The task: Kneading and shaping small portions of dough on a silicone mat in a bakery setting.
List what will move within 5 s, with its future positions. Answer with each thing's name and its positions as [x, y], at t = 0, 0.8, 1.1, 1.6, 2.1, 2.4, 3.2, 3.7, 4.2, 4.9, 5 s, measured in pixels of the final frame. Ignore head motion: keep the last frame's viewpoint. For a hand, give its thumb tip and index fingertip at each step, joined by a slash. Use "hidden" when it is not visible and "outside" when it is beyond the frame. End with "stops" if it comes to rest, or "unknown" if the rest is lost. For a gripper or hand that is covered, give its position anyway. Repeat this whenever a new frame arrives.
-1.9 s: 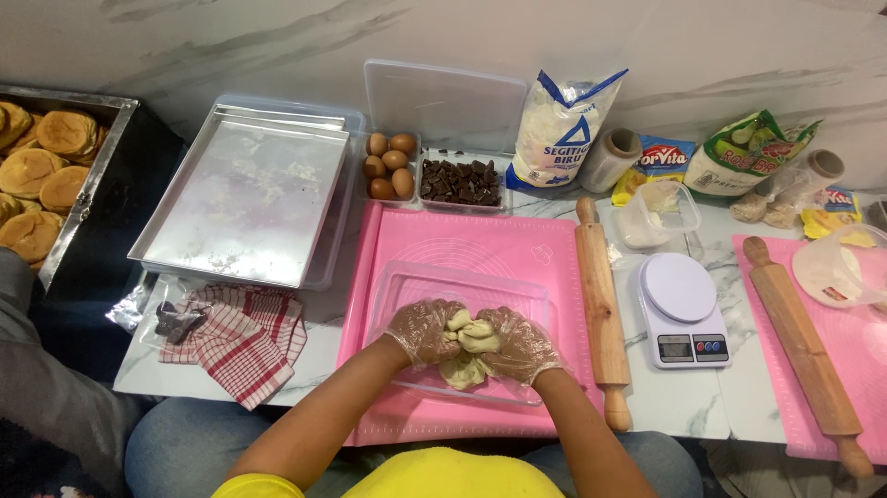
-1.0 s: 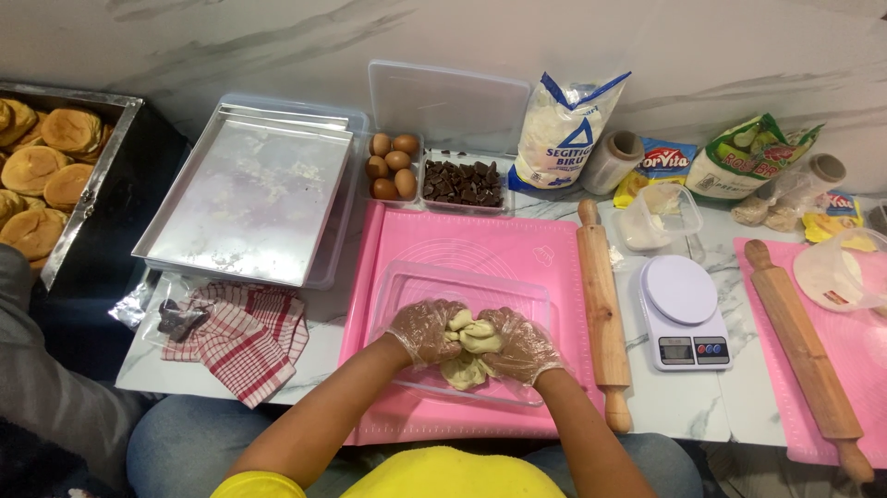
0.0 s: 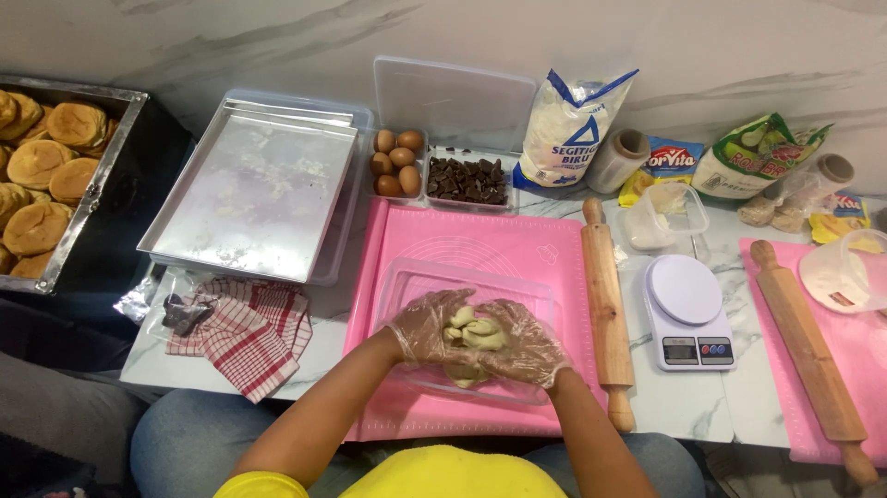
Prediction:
large pale dough piece: [473, 342] [468, 338] [470, 339] [464, 338] [466, 328] [472, 330] [464, 324] stops
left hand: [469, 360]/[470, 308] [460, 342]/[459, 314] [448, 376]/[467, 316] [463, 374]/[461, 297] [453, 345]/[455, 302] [451, 379]/[457, 297] [454, 335]/[450, 310] [458, 350]/[454, 308] [463, 338]/[458, 310] [466, 327]/[461, 312] [463, 320]/[463, 316]
right hand: [505, 331]/[489, 317] [466, 338]/[482, 311] [480, 375]/[487, 298] [470, 380]/[472, 304] [476, 351]/[467, 308] [472, 367]/[473, 295] [467, 349]/[466, 315] [459, 364]/[466, 298] [457, 336]/[462, 315] [470, 347]/[476, 300] [469, 340]/[474, 307]

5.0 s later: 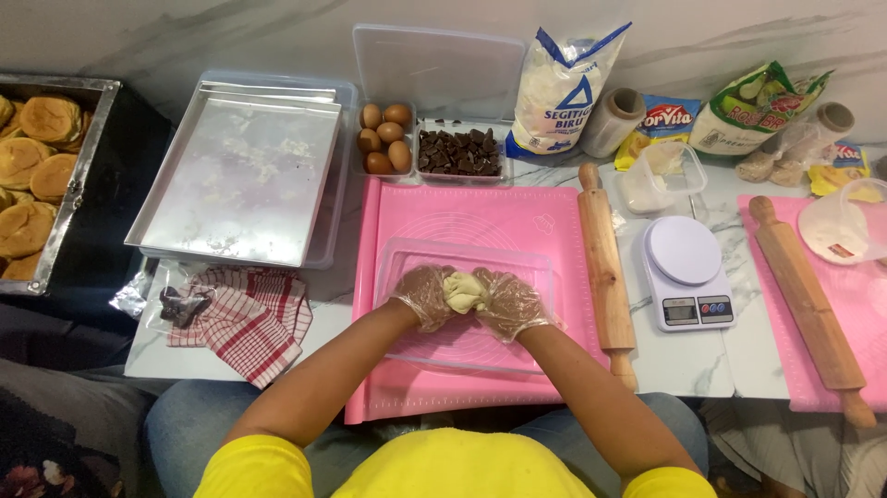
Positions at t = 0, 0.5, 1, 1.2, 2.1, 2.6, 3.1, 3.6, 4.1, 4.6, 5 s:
clear plastic tray: [464, 304] [464, 304] [464, 322] [471, 328] [477, 329] [491, 327] [504, 314] [499, 329] [499, 329] [499, 329] [493, 326]
large pale dough piece: [463, 290] [470, 295] [476, 325] [477, 333] [466, 341] [487, 323] [499, 289] [527, 310] [503, 296] [574, 304] [662, 295]
smaller pale dough lump: hidden hidden hidden hidden hidden [335, 384] [406, 343] [462, 313] [434, 312] [446, 308] [432, 309]
left hand: [462, 293]/[462, 288] [469, 322]/[466, 283] [466, 331]/[470, 300] [453, 337]/[461, 306] [416, 340]/[429, 344] [344, 400]/[384, 374] [432, 336]/[427, 310] [476, 314]/[458, 282] [443, 299]/[424, 264] [463, 313]/[451, 272] [421, 335]/[408, 319]
right hand: [470, 313]/[473, 280] [469, 321]/[467, 280] [484, 337]/[492, 330] [479, 333]/[485, 328] [488, 330]/[488, 330] [503, 311]/[496, 313] [510, 307]/[504, 285] [522, 307]/[540, 261] [512, 326]/[509, 292] [563, 294]/[560, 253] [691, 302]/[670, 251]

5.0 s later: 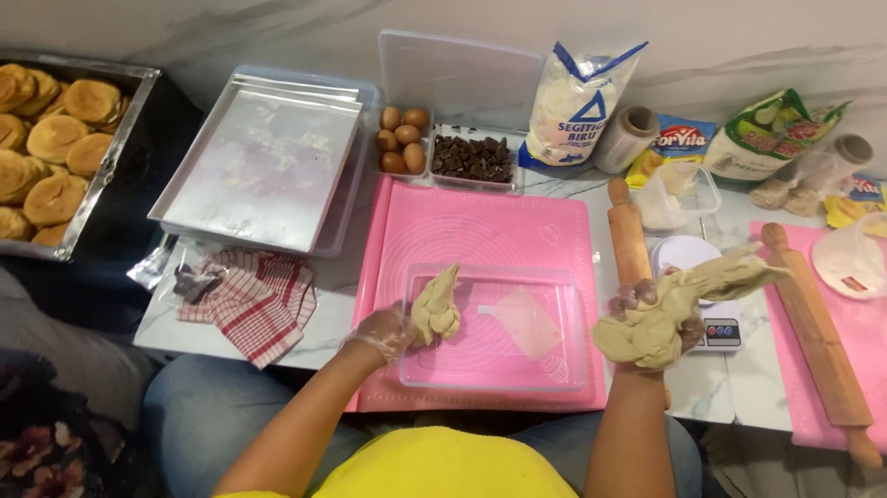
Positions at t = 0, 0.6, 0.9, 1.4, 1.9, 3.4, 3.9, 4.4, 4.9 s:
clear plastic tray: [493, 328] [351, 345] [276, 337] [242, 316] [253, 309] stops
large pale dough piece: [665, 313] [631, 307] [591, 300] [570, 298] [542, 294] [504, 364] [497, 338] [511, 362] [505, 367]
smaller pale dough lump: [435, 308] [289, 334] [224, 323] [200, 297] [226, 285] stops
left hand: [422, 334]/[412, 318] [262, 371]/[251, 353] [192, 353]/[183, 330] [160, 316]/[159, 301] [233, 282]/[246, 284] [495, 339]/[508, 391] [508, 362]/[516, 349] [540, 387]/[572, 415] [518, 396]/[509, 405]
right hand: [694, 321]/[676, 269] [653, 308]/[638, 265] [602, 312]/[604, 307] [568, 305]/[580, 276] [543, 297]/[546, 276] [518, 332]/[530, 320] [542, 309]/[564, 274] [517, 332]/[531, 289] [503, 324]/[504, 309]

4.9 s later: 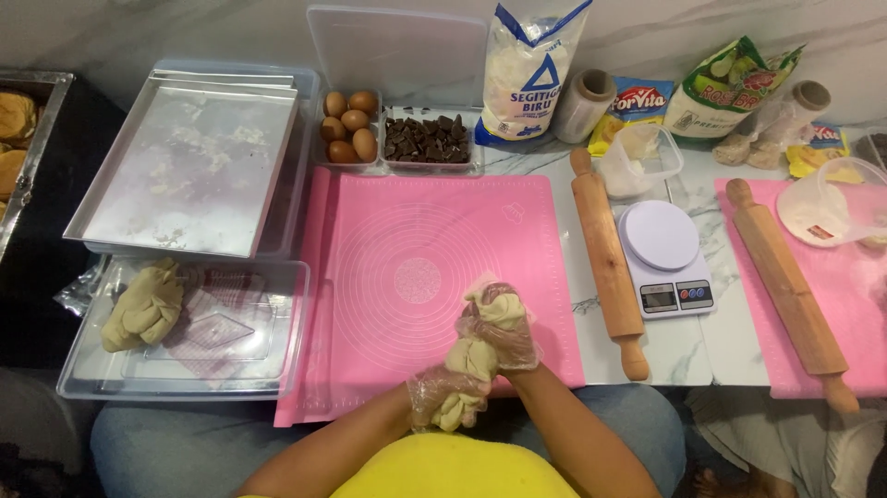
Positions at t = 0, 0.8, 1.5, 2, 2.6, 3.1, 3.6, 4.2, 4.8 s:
large pale dough piece: [474, 357] [458, 352] [478, 360] [439, 281] [450, 289] [450, 292] [444, 304] [444, 301] [442, 308]
pink dough scraper: [480, 302] [480, 302] [480, 302] [485, 302] [487, 309] [501, 310] [483, 288] [463, 278] [457, 277]
left hand: [489, 386]/[481, 396] [453, 369]/[467, 390] [488, 374]/[484, 379] [450, 333]/[431, 275] [457, 313]/[439, 275] [457, 307]/[447, 277] [458, 322]/[456, 300] [459, 322]/[457, 299] [457, 329]/[456, 303]
right hand: [468, 312]/[468, 297] [513, 308]/[518, 251] [483, 311]/[480, 302] [482, 329]/[500, 284] [481, 339]/[497, 294] [507, 319]/[518, 279] [493, 301]/[505, 283] [457, 300]/[477, 303] [451, 286]/[463, 261]

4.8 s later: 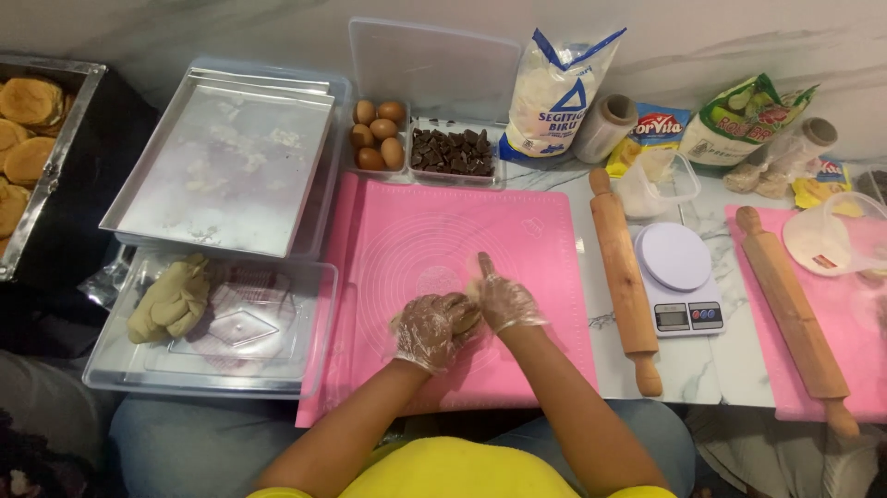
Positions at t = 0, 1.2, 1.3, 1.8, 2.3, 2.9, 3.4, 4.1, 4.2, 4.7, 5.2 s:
pink dough scraper: [481, 281] [484, 292] [487, 275] [509, 278] [469, 302] [474, 281] [465, 305] [486, 291] [484, 292] [466, 291] [496, 282]
left hand: [474, 333]/[474, 307] [478, 334]/[475, 309] [483, 331]/[479, 305] [464, 332]/[454, 296] [464, 332]/[453, 304] [469, 325]/[465, 308] [468, 333]/[460, 301] [469, 329]/[459, 304] [473, 333]/[466, 308] [463, 336]/[459, 314] [451, 318]/[447, 303]
right hand: [472, 290]/[483, 266] [483, 304]/[489, 270] [487, 292]/[499, 264] [511, 282]/[528, 259] [466, 312]/[475, 308] [478, 289]/[479, 270] [476, 325]/[476, 304] [486, 291]/[497, 273] [476, 303]/[488, 281] [463, 290]/[465, 271] [500, 287]/[511, 266]

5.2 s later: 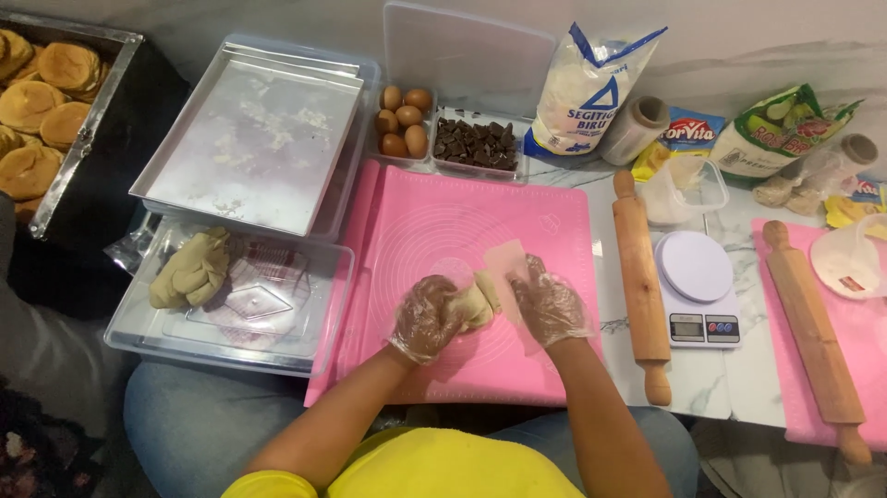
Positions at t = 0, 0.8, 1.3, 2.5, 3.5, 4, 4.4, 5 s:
pink dough scraper: [507, 277] [469, 289] [475, 283] [460, 288] [523, 277] [524, 267] [538, 261] [482, 298]
left hand: [460, 309]/[457, 294] [467, 314]/[462, 304] [473, 315]/[461, 301] [467, 327]/[456, 309] [459, 323]/[448, 302] [460, 319]/[451, 298] [463, 323]/[455, 298] [468, 330]/[454, 298]
right hand: [511, 282]/[524, 262] [470, 296]/[479, 285] [469, 287]/[480, 265] [468, 297]/[461, 277] [568, 279]/[549, 257] [541, 280]/[563, 240] [534, 282]/[538, 260] [486, 308]/[497, 284]

